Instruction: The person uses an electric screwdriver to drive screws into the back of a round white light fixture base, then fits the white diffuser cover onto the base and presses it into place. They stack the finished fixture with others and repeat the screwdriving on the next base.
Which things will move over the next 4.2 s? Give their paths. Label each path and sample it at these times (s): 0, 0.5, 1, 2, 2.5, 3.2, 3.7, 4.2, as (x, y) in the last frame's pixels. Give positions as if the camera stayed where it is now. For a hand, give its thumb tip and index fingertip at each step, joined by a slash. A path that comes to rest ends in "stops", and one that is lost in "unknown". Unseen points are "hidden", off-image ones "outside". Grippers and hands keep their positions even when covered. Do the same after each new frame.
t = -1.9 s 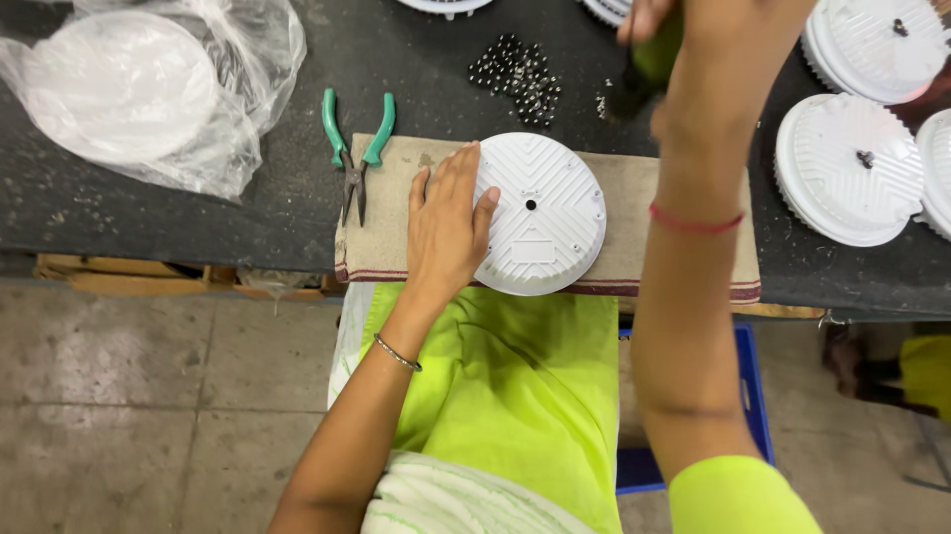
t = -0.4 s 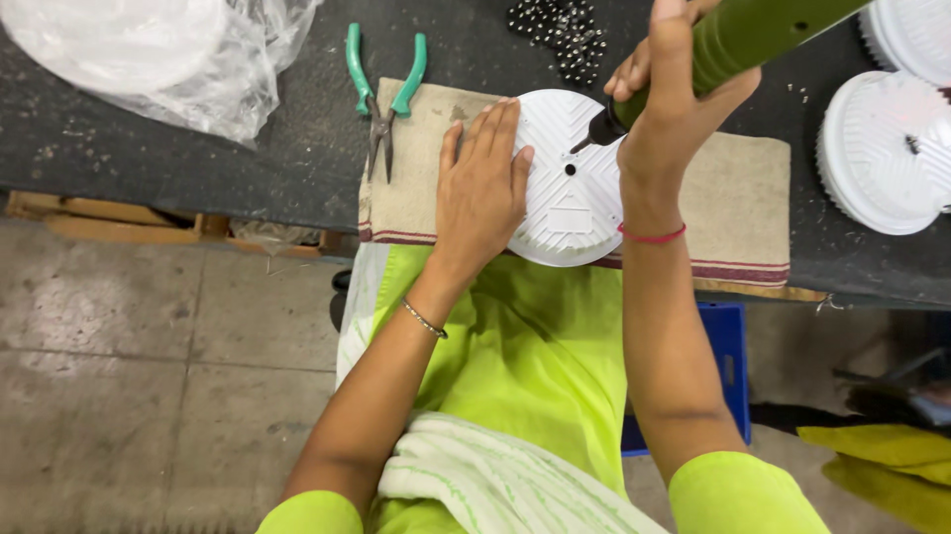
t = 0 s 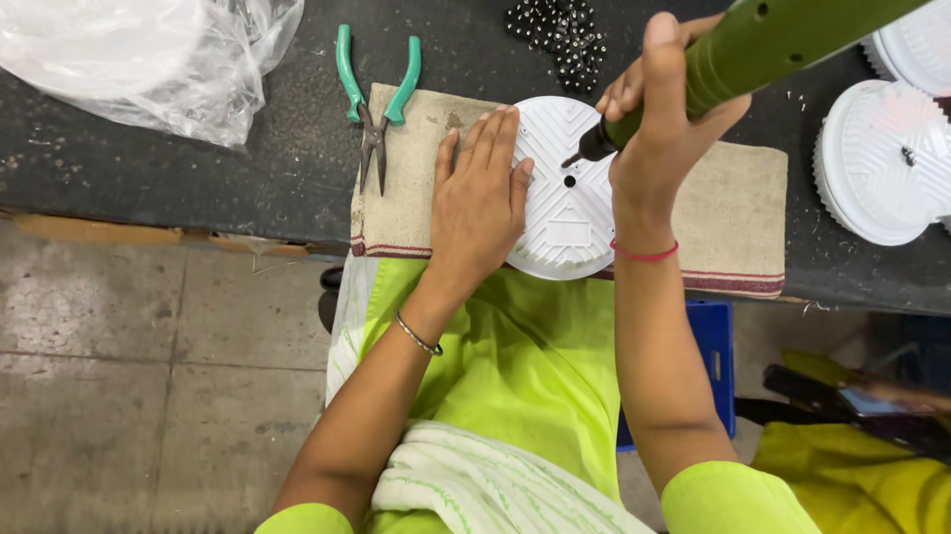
green electric screwdriver: (736, 56) (731, 23) outside outside outside outside outside outside
left hand: (526, 162)/(509, 110) (525, 165)/(507, 111) (514, 167)/(500, 117) (490, 164)/(471, 118) (509, 163)/(495, 113) (483, 150)/(474, 97) (489, 129)/(483, 80) (526, 161)/(510, 111)
right hand: (667, 27)/(663, 60) (638, 22)/(638, 45) (585, 34)/(584, 72) (737, 87)/(729, 71) outside outside outside outside

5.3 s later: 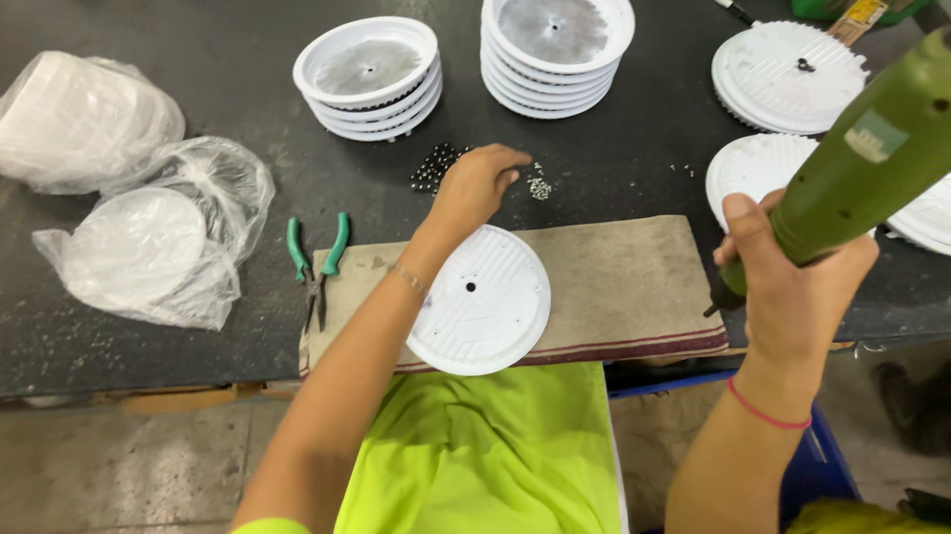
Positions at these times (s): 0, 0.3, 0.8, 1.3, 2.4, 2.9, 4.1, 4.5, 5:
green electric screwdriver: (854, 166) (894, 185) (843, 220) (841, 220) (784, 234) (756, 227) (638, 160) (535, 153) (521, 153)
small black cable clamp: hidden hidden hidden hidden (451, 192) (470, 272) stops
left hand: (511, 176)/(522, 160) (529, 165)/(540, 155) (528, 158)/(532, 162) (448, 150)/(452, 147) (447, 193)/(448, 191) (463, 276)/(466, 268) (458, 306)/(464, 273) stops
right hand: (731, 207)/(749, 228) (756, 219)/(776, 241) (740, 224)/(763, 238) (737, 230)/(756, 245) (709, 223)/(735, 239) (692, 214)/(707, 233) (577, 161)/(594, 167) (475, 157)/(493, 172) (464, 165)/(478, 179)

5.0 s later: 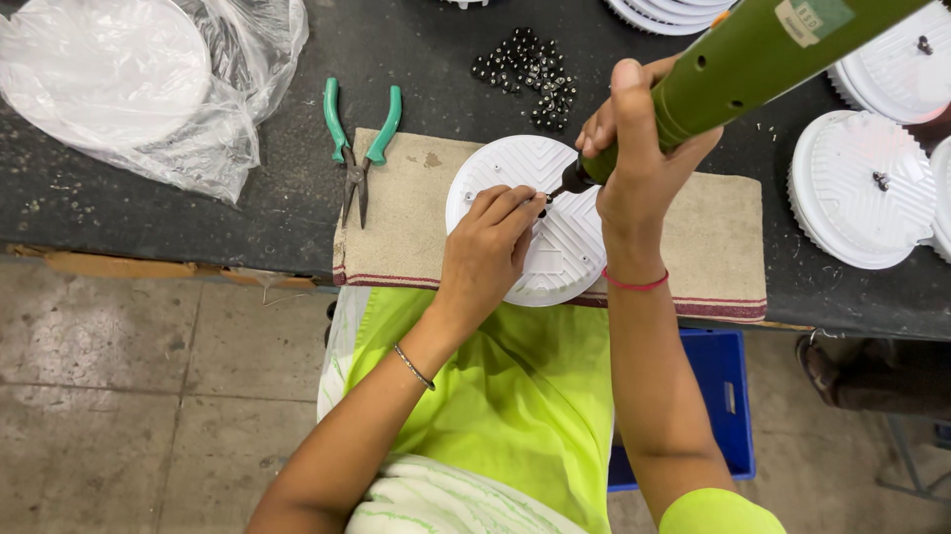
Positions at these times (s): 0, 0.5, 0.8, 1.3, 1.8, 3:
green electric screwdriver: (728, 74) (719, 76) (719, 75) (718, 72) (737, 73) (703, 59)
left hand: (526, 228)/(540, 197) (529, 213)/(538, 184) (537, 205)/(536, 191) (537, 204)/(537, 190) (504, 197)/(516, 156) (479, 208)/(461, 157)
right hand: (627, 70)/(631, 92) (620, 76)/(625, 99) (621, 74)/(627, 96) (618, 78)/(628, 96) (629, 74)/(638, 95) (610, 60)/(617, 82)

